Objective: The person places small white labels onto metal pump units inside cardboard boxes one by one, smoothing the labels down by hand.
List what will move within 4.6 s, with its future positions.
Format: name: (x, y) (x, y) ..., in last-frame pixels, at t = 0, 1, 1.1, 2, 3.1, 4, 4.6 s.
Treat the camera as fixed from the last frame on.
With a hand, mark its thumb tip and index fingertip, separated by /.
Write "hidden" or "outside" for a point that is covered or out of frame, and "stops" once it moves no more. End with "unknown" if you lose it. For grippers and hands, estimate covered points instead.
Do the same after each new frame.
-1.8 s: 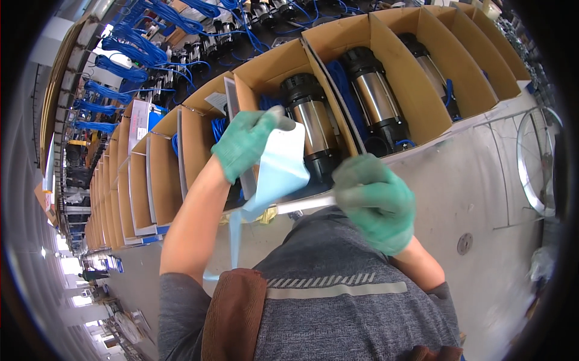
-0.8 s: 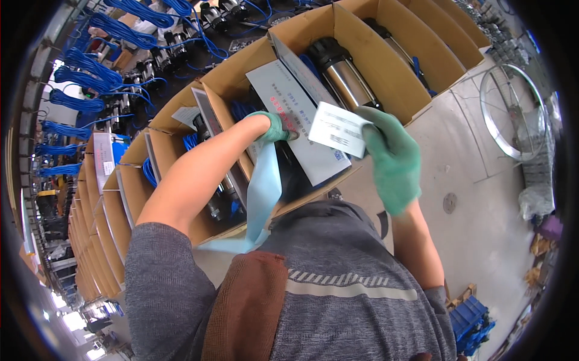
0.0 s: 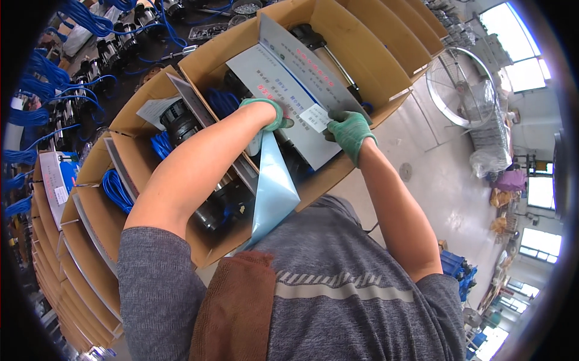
label strip with light blue backing: (273, 185) (272, 187) (273, 187) (269, 184) (400, 133) (420, 109) (403, 85)
small white label: hidden hidden hidden hidden (383, 132) (402, 100) (428, 96)
printed cardboard box flap: (282, 104) (281, 101) (281, 101) (285, 104) (315, 91) stops
left hand: (290, 126)/(281, 115) (291, 126)/(284, 114) (291, 125)/(283, 113) (291, 123)/(279, 118) (421, 132)/(381, 110) (432, 78)/(398, 76) (409, 44)/(379, 63)
right hand: (329, 122)/(325, 116) (325, 137)/(329, 134) (331, 144)/(333, 141) (297, 82)/(283, 74) (396, 120)/(386, 106) (407, 93)/(405, 76) (439, 98)/(446, 91)

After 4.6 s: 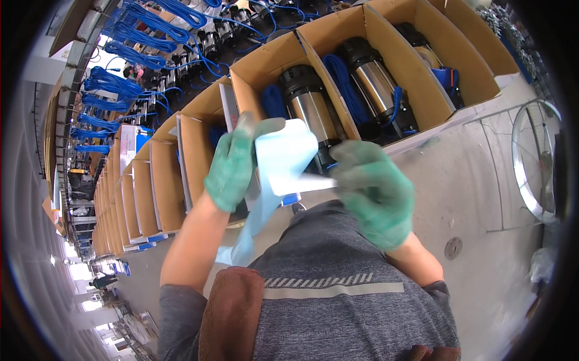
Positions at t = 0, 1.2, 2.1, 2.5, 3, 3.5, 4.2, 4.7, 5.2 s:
label strip with light blue backing: (280, 162) (272, 155) (296, 164) (298, 163) (297, 165) (297, 166) (277, 151) (282, 164) (285, 170)
small white label: (303, 184) (320, 123) (330, 126) (335, 130) (338, 132) stops
printed cardboard box flap: (327, 86) (321, 114) (331, 115) (331, 114) (330, 114) (331, 114) (314, 105) (321, 101) (314, 111)
left hand: (250, 115)/(281, 128) (310, 124)/(307, 117) (323, 128)/(321, 114) (324, 125)/(322, 114) (323, 125)/(321, 113) (323, 125)/(321, 114) (298, 114)/(287, 114) (320, 103)/(295, 129) (306, 134)/(290, 135)
right hand: (336, 190)/(343, 182) (363, 134)/(369, 109) (354, 136)/(353, 125) (357, 140)/(358, 130) (358, 141)/(360, 131) (367, 151)/(369, 152) (314, 74)/(304, 65) (358, 144)/(345, 140) (342, 133)/(335, 134)

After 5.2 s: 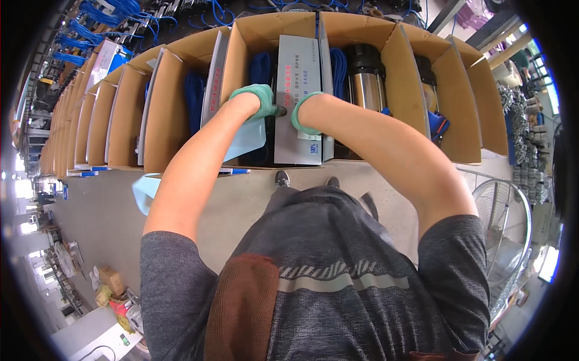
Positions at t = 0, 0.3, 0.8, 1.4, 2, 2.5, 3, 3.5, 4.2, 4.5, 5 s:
label strip with light blue backing: (246, 140) (252, 138) (251, 121) (347, 145) (364, 138) (379, 131) (404, 123) (358, 126) (333, 121) (304, 127) (302, 129)
small white label: hidden hidden hidden (354, 141) (361, 154) (374, 151) (405, 162) (449, 197) (462, 169) (419, 116) (395, 119)
printed cardboard box flap: (298, 95) (301, 93) (310, 89) (315, 41) stops
printed cardboard box flap: (407, 86) (407, 86) (407, 86) (407, 86) (407, 86) (407, 86) (407, 86) (407, 86) (385, 97) (371, 93) (375, 103)
left hand: (280, 112)/(264, 107) (284, 114)/(270, 106) (268, 96)/(271, 88) (347, 166)/(330, 93) (361, 119)/(363, 117) (381, 121)/(378, 123) (413, 91)/(400, 101) (388, 106)/(385, 104) (387, 110)/(370, 107) (356, 115)/(353, 108) (370, 120)/(368, 113)
right hand: (316, 127)/(308, 124) (312, 126)/(304, 120) (314, 79)/(309, 61) (367, 151)/(372, 110) (375, 158)/(378, 134) (385, 159)/(390, 142) (408, 184)/(420, 179) (453, 206)/(464, 196) (468, 181)/(475, 172) (432, 126)/(438, 105) (402, 134)/(402, 127)

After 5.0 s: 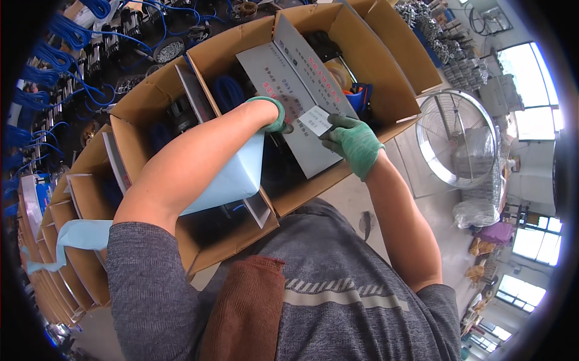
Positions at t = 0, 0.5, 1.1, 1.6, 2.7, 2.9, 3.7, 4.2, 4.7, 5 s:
label strip with light blue backing: (233, 176) (235, 177) (238, 175) (239, 178) (240, 176) (238, 171) (365, 118) (395, 134) (387, 129) (371, 139)
small white label: (317, 120) (318, 127) (318, 128) stops
printed cardboard box flap: (288, 108) (288, 108) (288, 107) (288, 108) (291, 107) (289, 108) (333, 70) stops
left hand: (291, 131)/(286, 121) (292, 131)/(285, 120) (293, 130)/(286, 119) (294, 130)/(289, 118) (297, 130)/(294, 119) (296, 130)/(293, 120) (370, 119)/(349, 110) (400, 153)/(380, 110) (396, 137)/(329, 99) (365, 144)/(348, 119)
right hand: (331, 132)/(327, 121) (329, 150)/(325, 144) (329, 152)/(326, 142) (328, 129)/(325, 134) (321, 126)/(318, 121) (306, 118)/(303, 117) (397, 107)/(387, 95) (401, 139)/(395, 86) (393, 131)/(402, 101) (380, 135)/(387, 120)

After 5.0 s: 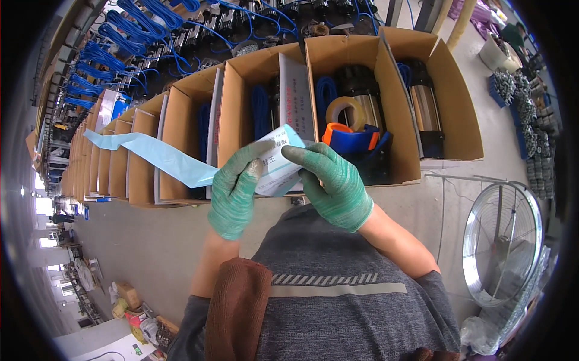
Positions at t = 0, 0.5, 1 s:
label strip with light blue backing: (276, 164) (247, 173) (258, 182)
printed cardboard box flap: (296, 101) (295, 122) (298, 132)
left hand: (259, 163)/(266, 141) (287, 119)/(271, 128) (289, 136)/(284, 128)
right hand: (309, 170)/(286, 150) (298, 178)/(286, 153) (290, 132)/(309, 137)

